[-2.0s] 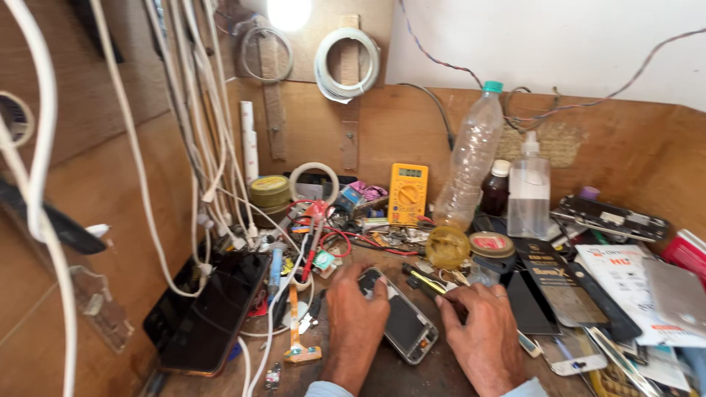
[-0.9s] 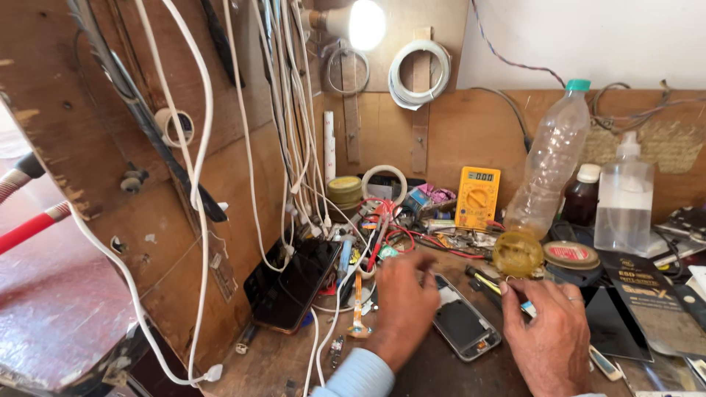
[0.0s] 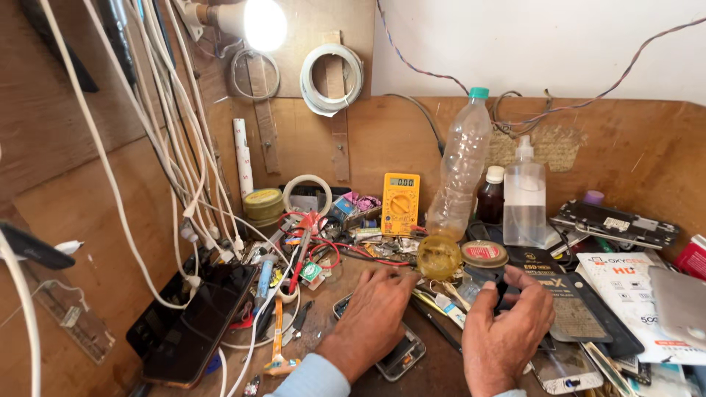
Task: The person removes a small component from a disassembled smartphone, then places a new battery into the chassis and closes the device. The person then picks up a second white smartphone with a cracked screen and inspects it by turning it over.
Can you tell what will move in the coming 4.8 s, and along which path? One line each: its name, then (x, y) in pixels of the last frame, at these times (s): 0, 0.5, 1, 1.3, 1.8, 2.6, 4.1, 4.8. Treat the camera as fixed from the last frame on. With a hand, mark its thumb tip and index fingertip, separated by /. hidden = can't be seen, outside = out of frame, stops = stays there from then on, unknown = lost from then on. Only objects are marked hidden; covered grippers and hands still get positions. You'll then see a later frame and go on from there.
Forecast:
left hand: (391, 312)/(416, 279) (382, 305)/(400, 277) (382, 294)/(400, 264) (388, 290)/(404, 261) (448, 282)/(454, 273) (325, 239)/(336, 224) (388, 245)/(395, 229) (372, 235)/(357, 210)
right hand: (487, 289)/(507, 276) (476, 288)/(494, 276) (494, 285)/(515, 273) (546, 285)/(565, 284) (567, 288)/(582, 286) (525, 280)/(534, 280) (482, 278)/(494, 278) (473, 275)/(485, 272)

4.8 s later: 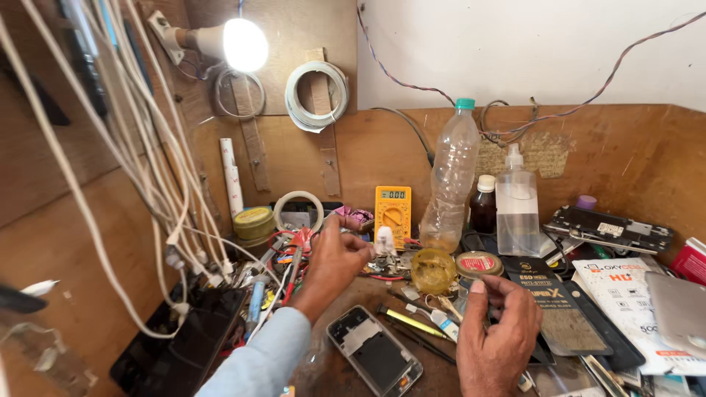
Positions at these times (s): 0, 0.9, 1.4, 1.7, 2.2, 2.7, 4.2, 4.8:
white cotton wad: (384, 239) (417, 292) (418, 275) (359, 262) stops
tiny cotton tuft: hidden hidden (372, 288) (373, 293) (407, 292) (410, 291) (411, 295) (409, 297)
left hand: (371, 250)/(355, 225) (396, 297)/(375, 268) (370, 288)/(340, 277) (373, 294)/(348, 280) (402, 294)/(374, 278) (399, 295)/(374, 273) (403, 298)/(373, 274) (401, 299)/(369, 266)
right hand: (474, 285)/(486, 282) (409, 295)/(412, 297) (413, 276)/(418, 278) (399, 260)/(412, 234) (415, 292)/(414, 290) (415, 291)/(413, 293) (421, 295)/(414, 295) (416, 299)/(412, 299)

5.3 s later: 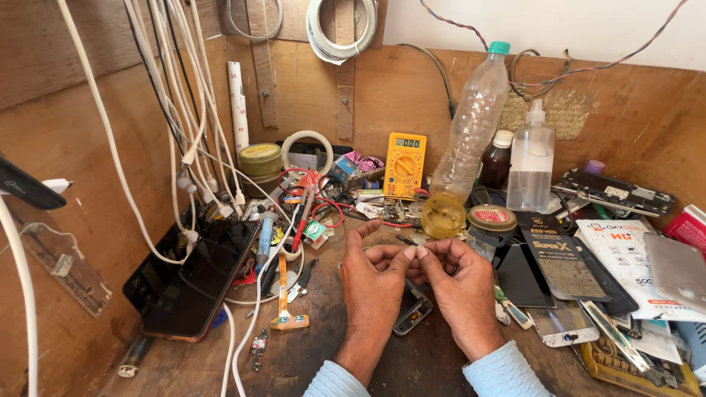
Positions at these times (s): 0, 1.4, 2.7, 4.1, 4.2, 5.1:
left hand: (407, 249)/(380, 224) (412, 253)/(380, 225) (407, 234)/(384, 225) (416, 245)/(383, 229) (414, 243)/(381, 228) (420, 243)/(395, 229)
right hand: (420, 252)/(417, 252) (421, 253)/(429, 252) (424, 252)/(424, 243) (429, 250)/(434, 248) (431, 248)/(436, 247) (431, 249)/(428, 253)

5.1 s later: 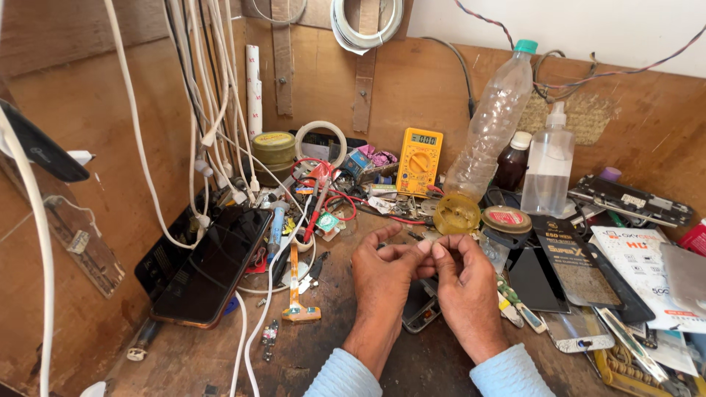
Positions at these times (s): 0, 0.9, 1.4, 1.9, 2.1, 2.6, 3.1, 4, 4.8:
disassembled smartphone chassis: (416, 296) (416, 296) (416, 296) (416, 296) (416, 296) (416, 296) (408, 282) (410, 281) (413, 279)
tiny cotton tuft: (430, 244) (416, 239) (417, 239) (415, 240) (415, 241) hidden hidden hidden hidden
left hand: (426, 241)/(401, 226) (412, 234)/(385, 222) (413, 234)/(390, 223) (410, 237)/(384, 224) (412, 238)/(384, 224) (417, 298)/(396, 238) (435, 300)/(391, 248) (438, 298)/(399, 257) (405, 277)/(378, 243)
right hand: (436, 248)/(433, 251) (421, 246)/(422, 237) (425, 247)/(427, 241) (420, 249)/(426, 248) (418, 250)/(425, 250) (423, 260)/(431, 258) (424, 263)/(433, 261) (422, 260)/(430, 259) (411, 309)/(430, 266)

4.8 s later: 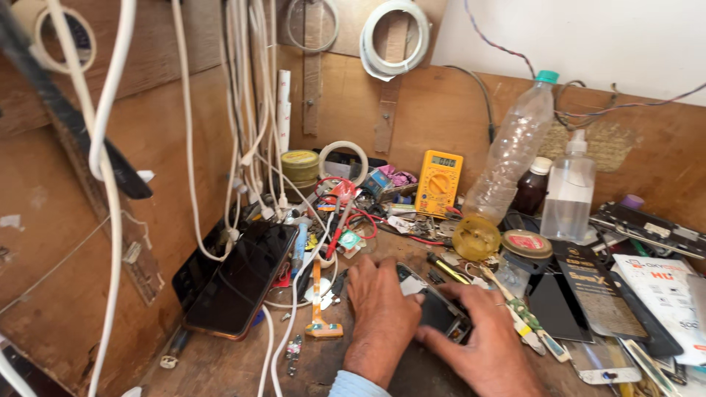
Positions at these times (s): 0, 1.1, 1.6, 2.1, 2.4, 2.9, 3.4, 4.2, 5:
disassembled smartphone chassis: (431, 304) (424, 281) (415, 281) (410, 283) (408, 283) (408, 285) (409, 285) (415, 289) (419, 290)
left hand: (420, 299)/(393, 263) (415, 263)/(397, 239) (410, 263)/(394, 231) (413, 264)/(394, 230) (411, 263)/(393, 231) (410, 260)/(392, 234) (410, 260)/(390, 237) (416, 265)/(396, 239) (419, 268)/(403, 240)
right hand: (425, 333)/(445, 289) (414, 306)/(458, 272) (437, 261)/(440, 258) (426, 266)/(430, 263) (425, 266)/(428, 263) (424, 267)/(426, 264) (425, 262)/(429, 264) (426, 265)/(427, 265) (430, 267)/(432, 260)

